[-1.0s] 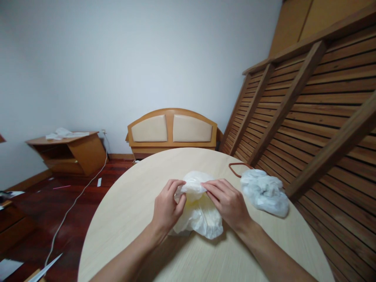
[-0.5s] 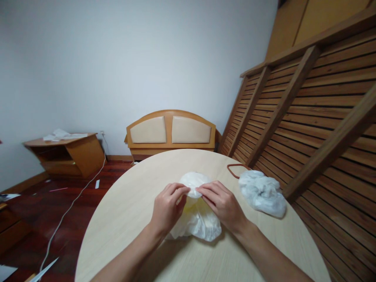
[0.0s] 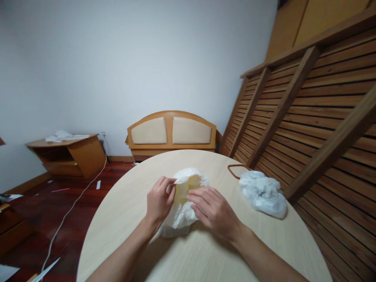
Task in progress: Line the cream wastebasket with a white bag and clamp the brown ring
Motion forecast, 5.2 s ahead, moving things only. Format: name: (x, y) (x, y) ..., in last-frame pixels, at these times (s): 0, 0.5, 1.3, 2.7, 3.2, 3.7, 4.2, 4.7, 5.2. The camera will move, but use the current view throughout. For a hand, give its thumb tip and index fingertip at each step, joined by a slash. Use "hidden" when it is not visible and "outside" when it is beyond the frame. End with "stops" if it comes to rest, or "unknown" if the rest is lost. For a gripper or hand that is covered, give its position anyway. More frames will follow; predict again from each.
white plastic bag: (184, 207) (181, 208) (185, 216) (189, 211) (185, 208) (180, 209) (187, 217) (189, 210) (185, 208)
cream wastebasket: (188, 194) (188, 192) (189, 194) (196, 192) (191, 190) (187, 188) (191, 198) (190, 196) (190, 193)
left hand: (173, 185)/(177, 182) (171, 183)/(173, 183) (174, 185)/(176, 184) (182, 174)/(183, 175) (178, 171)/(179, 172) (174, 169)/(175, 170) (184, 176)/(185, 176) (179, 178)/(184, 175) (175, 174)/(178, 174)
right hand: (193, 206)/(186, 197) (183, 212)/(182, 197) (186, 197)/(185, 200) unknown

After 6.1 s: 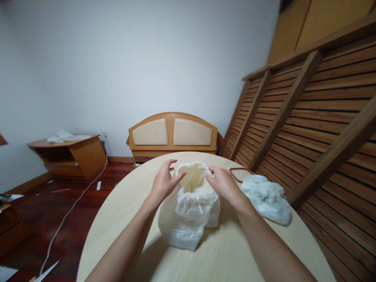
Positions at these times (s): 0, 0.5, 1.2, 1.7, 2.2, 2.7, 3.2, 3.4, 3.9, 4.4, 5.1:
white plastic bag: (190, 210) (196, 211) (190, 207) (193, 206) (196, 209) (199, 209) (198, 209) (199, 209) (195, 212) stops
left hand: (184, 171)/(177, 162) (179, 194)/(186, 182) (186, 199)/(187, 185) (184, 199)/(187, 184) (189, 203)/(191, 196) (186, 199)/(187, 195) (186, 199)/(189, 196) (183, 198)/(189, 194) (186, 199)/(190, 197) (191, 204)/(196, 203) (186, 205)/(189, 190)
right hand: (207, 174)/(203, 172) (204, 169)/(206, 166) (196, 196)/(192, 190) (200, 204)/(195, 194) (205, 199)/(200, 195) (217, 194)/(215, 182) (217, 192)/(211, 190) (217, 195)/(211, 193) (210, 202)/(207, 200) (211, 209)/(210, 197) (217, 201)/(209, 191)

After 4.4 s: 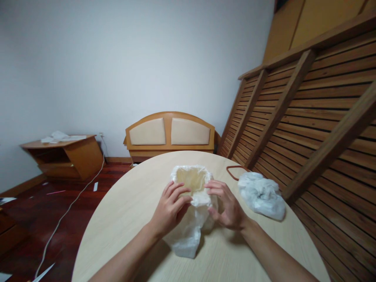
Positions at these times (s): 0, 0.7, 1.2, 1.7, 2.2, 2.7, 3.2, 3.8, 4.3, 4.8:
white plastic bag: (193, 211) (191, 212) (191, 215) (193, 217) (193, 219) (194, 219) (195, 221) (198, 227) stops
cream wastebasket: (193, 196) (193, 196) (193, 198) (194, 199) (196, 201) (195, 201) (195, 201) (198, 205) stops
left hand: (187, 202)/(192, 201) (182, 203)/(185, 187) (184, 203)/(186, 194) (186, 207)/(187, 206) (187, 210)/(188, 208) (187, 211)/(188, 209) (188, 215)/(191, 211) (192, 222)/(194, 217) stops
right hand: (207, 206)/(206, 194) (213, 199)/(205, 188) (209, 207)/(211, 177) (209, 211)/(213, 173) (210, 213)/(214, 179) (210, 212)/(213, 176) (210, 213)/(212, 179) (222, 199)/(211, 178) (220, 188)/(220, 191) (218, 190)/(212, 188)

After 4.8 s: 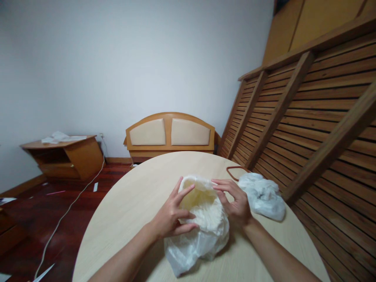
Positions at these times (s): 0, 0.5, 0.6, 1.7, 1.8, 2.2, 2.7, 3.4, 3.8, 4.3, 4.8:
left hand: (194, 224)/(196, 220) (195, 222)/(195, 219) (195, 222)/(195, 219) (193, 220)/(193, 217) (193, 219)/(193, 216) (194, 218)/(193, 215) (194, 218)/(194, 212) (197, 222)/(193, 191) (191, 208)/(190, 188) (183, 196)/(187, 194) (185, 199)/(185, 188)
right hand: (218, 191)/(213, 189) (218, 186)/(216, 187) (219, 185)/(216, 187) (216, 195)/(210, 178) (216, 195)/(211, 177) (217, 194)/(210, 176) (212, 192)/(210, 175) (212, 190)/(210, 176) (212, 195)/(209, 177) (208, 202)/(201, 186) (208, 201)/(201, 186)

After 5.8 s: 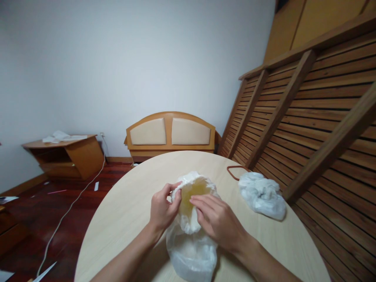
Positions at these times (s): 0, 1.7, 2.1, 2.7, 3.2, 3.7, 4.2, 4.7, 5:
white plastic bag: (190, 230) (189, 232) (189, 232) (188, 232) (186, 216) (189, 215) (188, 211) (185, 199) (187, 197)
cream wastebasket: (194, 204) (193, 205) (193, 205) (194, 205) (185, 198) (187, 197) (188, 195) (186, 191) (187, 189)
left hand: (179, 190)/(181, 189) (180, 192)/(180, 193) (181, 193)/(181, 194) (179, 191)/(179, 193) (168, 178)/(167, 184) (171, 179)/(170, 172) (184, 196)/(186, 187) (175, 186)/(178, 174) (176, 188)/(181, 179)
right hand: (200, 209)/(187, 202) (185, 208)/(181, 207) (188, 203)/(183, 201) (185, 213)/(181, 216) (195, 200)/(188, 193) (201, 196)/(196, 192) (198, 191)/(196, 184) (203, 196)/(201, 177) (204, 196)/(205, 175)

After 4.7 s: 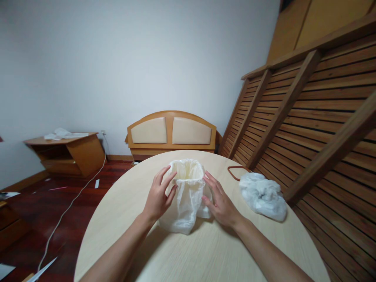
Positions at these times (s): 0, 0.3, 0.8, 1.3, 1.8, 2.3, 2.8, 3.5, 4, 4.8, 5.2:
white plastic bag: (186, 198) (187, 196) (187, 191) (190, 188) (187, 189) (187, 189) (186, 191) (188, 199) (190, 201) (192, 210) (195, 215)
cream wastebasket: (187, 190) (188, 189) (186, 186) (185, 185) (185, 185) (185, 185) (186, 186) (190, 191) (190, 194) (192, 200) (194, 203)
left hand: (176, 186)/(179, 173) (177, 187)/(182, 178) (172, 184)/(176, 173) (188, 200)/(193, 198) (183, 221)/(185, 217) (186, 214)/(189, 215) (176, 187)/(169, 168) (181, 191)/(172, 169) (177, 190)/(169, 168) (182, 200)/(171, 167) (181, 205)/(171, 166)
right hand: (203, 196)/(202, 177) (204, 196)/(206, 175) (214, 200)/(205, 181) (219, 200)/(206, 187) (221, 199)/(208, 190) (222, 197)/(213, 196) (203, 194)/(206, 174) (202, 195)/(207, 174) (203, 196)/(211, 172) (206, 202)/(211, 173) (214, 208)/(212, 176)

